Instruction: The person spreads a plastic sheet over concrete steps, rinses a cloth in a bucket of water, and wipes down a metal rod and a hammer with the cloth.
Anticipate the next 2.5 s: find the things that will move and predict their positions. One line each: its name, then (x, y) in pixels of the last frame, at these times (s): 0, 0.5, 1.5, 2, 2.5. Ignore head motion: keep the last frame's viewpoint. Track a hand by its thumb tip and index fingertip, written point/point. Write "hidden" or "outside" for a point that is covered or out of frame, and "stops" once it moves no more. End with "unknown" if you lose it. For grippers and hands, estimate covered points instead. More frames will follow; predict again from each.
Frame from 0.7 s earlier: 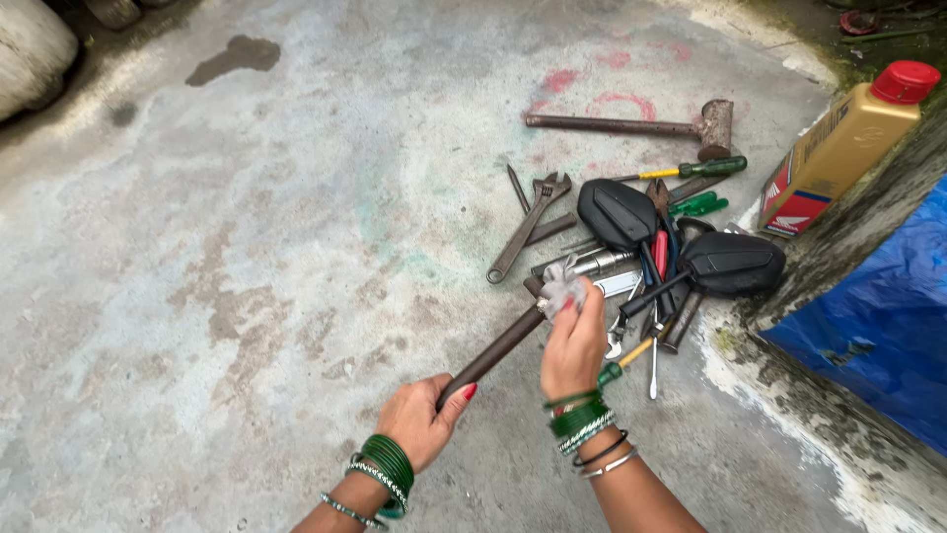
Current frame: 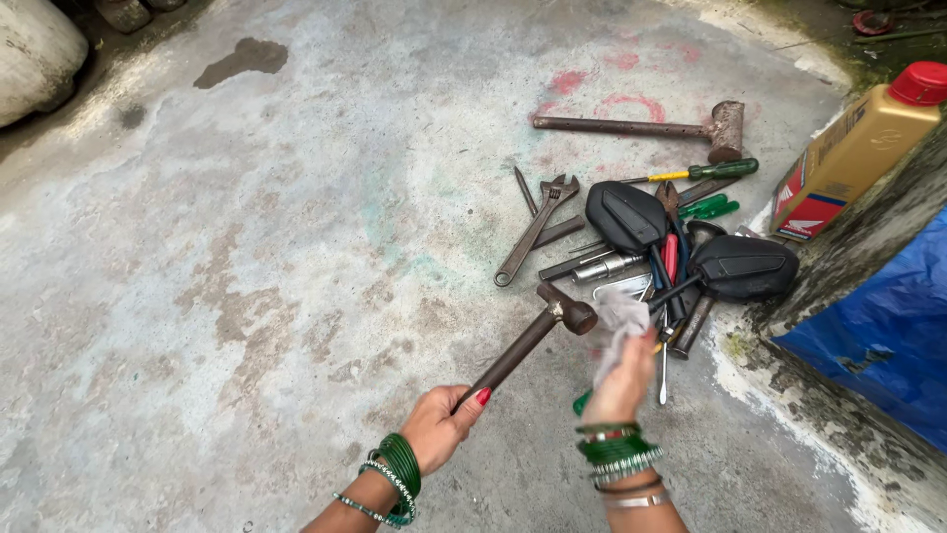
ball-peen hammer with dark handle: (512, 357) (516, 354) (472, 364) (480, 391) (488, 340)
small whitish cloth: (618, 321) (594, 318) (558, 302) (552, 299) (566, 291)
left hand: (487, 396)/(470, 426) (494, 395)/(474, 426) (459, 390)/(425, 389) (458, 386)/(450, 430) (475, 373)/(451, 377)
right hand: (632, 325)/(607, 321) (618, 294)/(614, 275) (549, 292)/(552, 298) (519, 297)/(535, 300) (577, 259)/(568, 266)

